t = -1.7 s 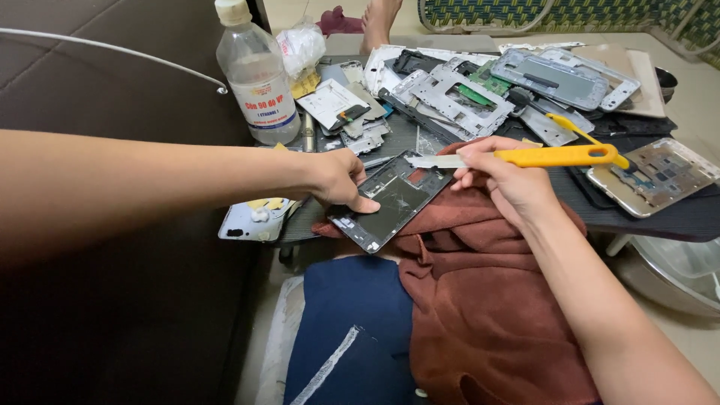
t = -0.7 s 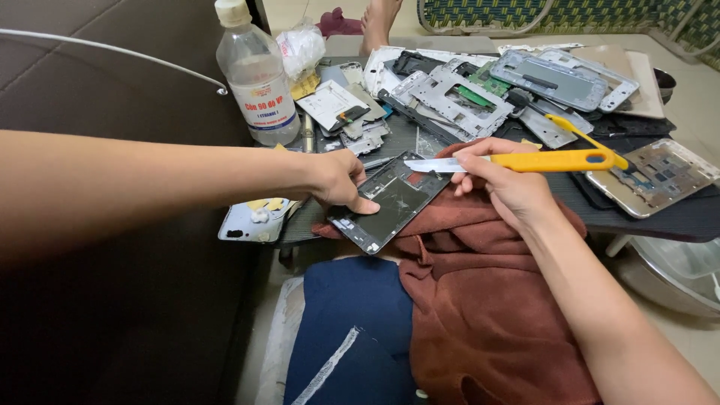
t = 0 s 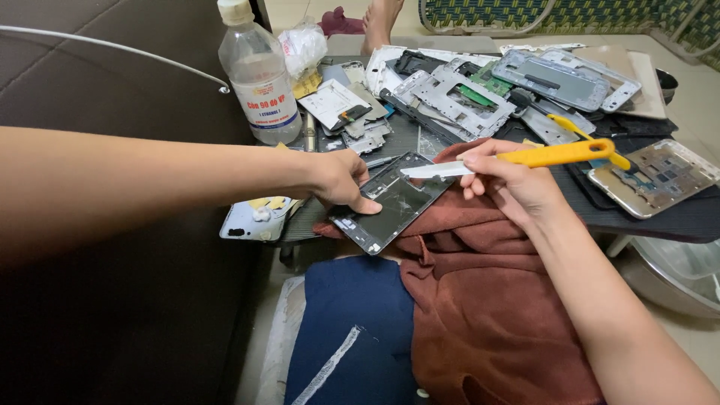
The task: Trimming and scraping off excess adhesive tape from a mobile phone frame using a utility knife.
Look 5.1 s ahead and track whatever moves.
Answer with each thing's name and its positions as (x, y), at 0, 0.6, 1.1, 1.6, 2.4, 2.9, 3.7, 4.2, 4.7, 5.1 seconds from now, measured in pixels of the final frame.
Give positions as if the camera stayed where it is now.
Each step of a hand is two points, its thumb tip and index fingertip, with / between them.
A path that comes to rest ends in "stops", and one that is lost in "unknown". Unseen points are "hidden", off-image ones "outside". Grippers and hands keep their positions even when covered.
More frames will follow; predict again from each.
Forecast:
black phone frame: (393, 202) (392, 205) (393, 205) (393, 202) (393, 207) (391, 207) (370, 208) (363, 210) (374, 203) (393, 210)
left hand: (378, 213)/(361, 201) (376, 217)/(359, 204) (379, 218)/(362, 204) (382, 215)/(365, 203) (380, 216)/(364, 206) (377, 214)/(362, 202) (357, 212)/(340, 197) (345, 210)/(333, 197) (366, 206)/(350, 194) (378, 219)/(364, 209)
right hand: (468, 159)/(464, 156) (463, 161)/(458, 159) (468, 159)/(465, 154) (465, 157)/(462, 154) (465, 159)/(462, 156) (468, 159)/(464, 156) (477, 151)/(473, 147) (477, 151)/(472, 147) (484, 149)/(479, 143) (483, 149)/(481, 142)

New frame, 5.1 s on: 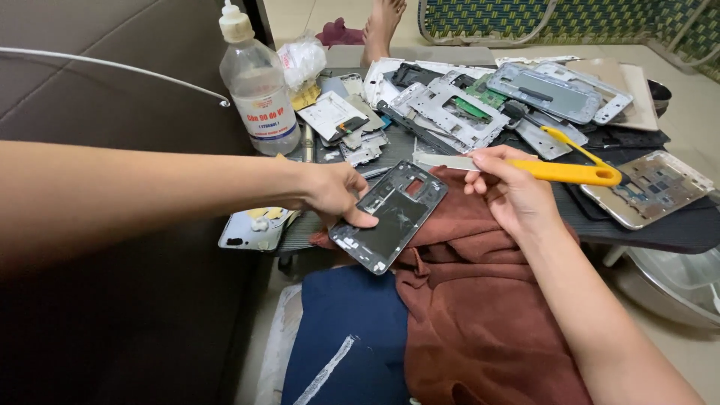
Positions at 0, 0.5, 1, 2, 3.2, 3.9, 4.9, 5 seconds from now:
black phone frame: (389, 217) (386, 218) (387, 218) (388, 218) (389, 218) (387, 219) (366, 223) (369, 222)
yellow utility knife: (520, 169) (513, 172) stops
left hand: (374, 226)/(361, 217) (373, 227)/(358, 218) (374, 228)/(358, 220) (374, 228)/(360, 220) (374, 230)/(360, 218) (376, 230)/(361, 221) (349, 227)/(335, 213) (351, 223)/(340, 211)
right hand: (477, 157)/(476, 150) (462, 164)/(459, 160) (465, 162)/(461, 159) (459, 167)/(456, 162) (463, 165)/(459, 160) (455, 169)/(452, 165) (466, 162)/(464, 158) (468, 162)/(466, 156)

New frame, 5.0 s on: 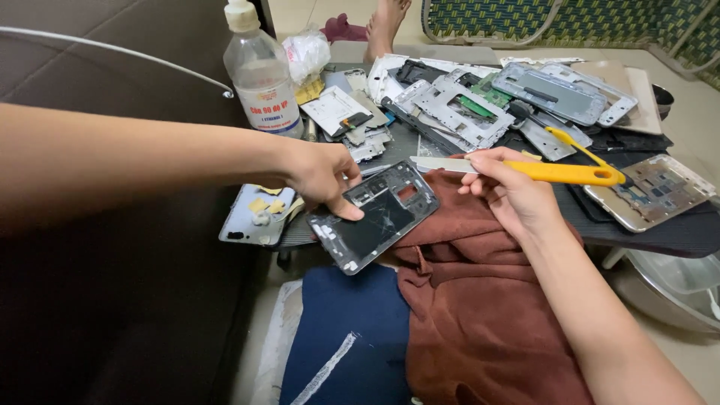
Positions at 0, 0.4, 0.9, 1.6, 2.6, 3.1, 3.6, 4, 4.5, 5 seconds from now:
left hand: (356, 218)/(345, 205) (370, 225)/(359, 210) (371, 228)/(357, 216) (370, 231)/(357, 216) (372, 229)/(359, 215) (372, 227)/(359, 212) (372, 231)/(358, 215) (374, 228)/(361, 213) (373, 228)/(359, 214) (362, 231)/(348, 216)
right hand: (476, 160)/(473, 154) (471, 162)/(468, 158) (460, 168)/(458, 165) (460, 168)/(457, 167) (458, 169)/(454, 167) (465, 165)/(460, 163) (455, 170)/(452, 168) stops

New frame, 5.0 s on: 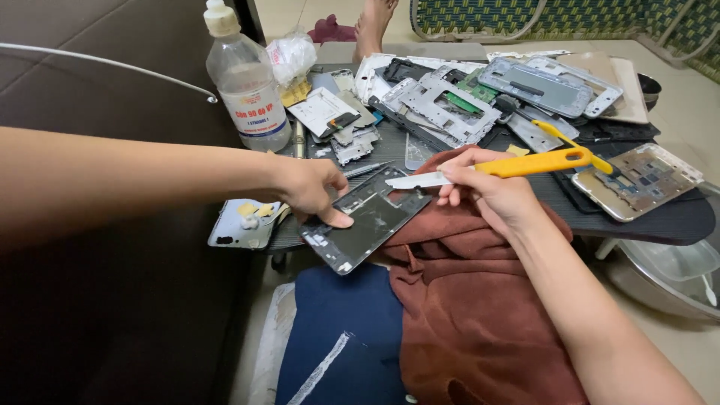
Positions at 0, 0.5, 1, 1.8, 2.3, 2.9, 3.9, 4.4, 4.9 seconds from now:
yellow utility knife: (493, 169) (494, 169) (498, 166) (496, 168) (495, 169) (489, 172) (493, 169) (498, 169) (469, 194)
right hand: (446, 170)/(443, 168) (452, 167)/(447, 164) (455, 162)/(451, 160) (450, 163)/(445, 163) (453, 166)/(448, 165) (443, 173)/(438, 172) (448, 168)/(443, 167) (449, 165)/(445, 161) (421, 190)/(415, 184)

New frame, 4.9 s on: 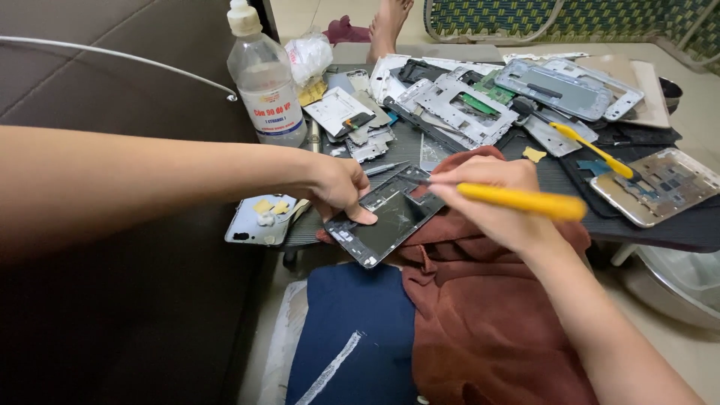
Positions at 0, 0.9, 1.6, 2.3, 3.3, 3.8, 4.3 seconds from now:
black phone frame: (386, 216) (385, 216) (391, 207) stops
yellow utility knife: (486, 194) (466, 215) (500, 167) (495, 149) stops
right hand: (437, 189)/(432, 183) (428, 203)/(422, 204) (444, 170)/(443, 165) (449, 149)/(450, 147) stops

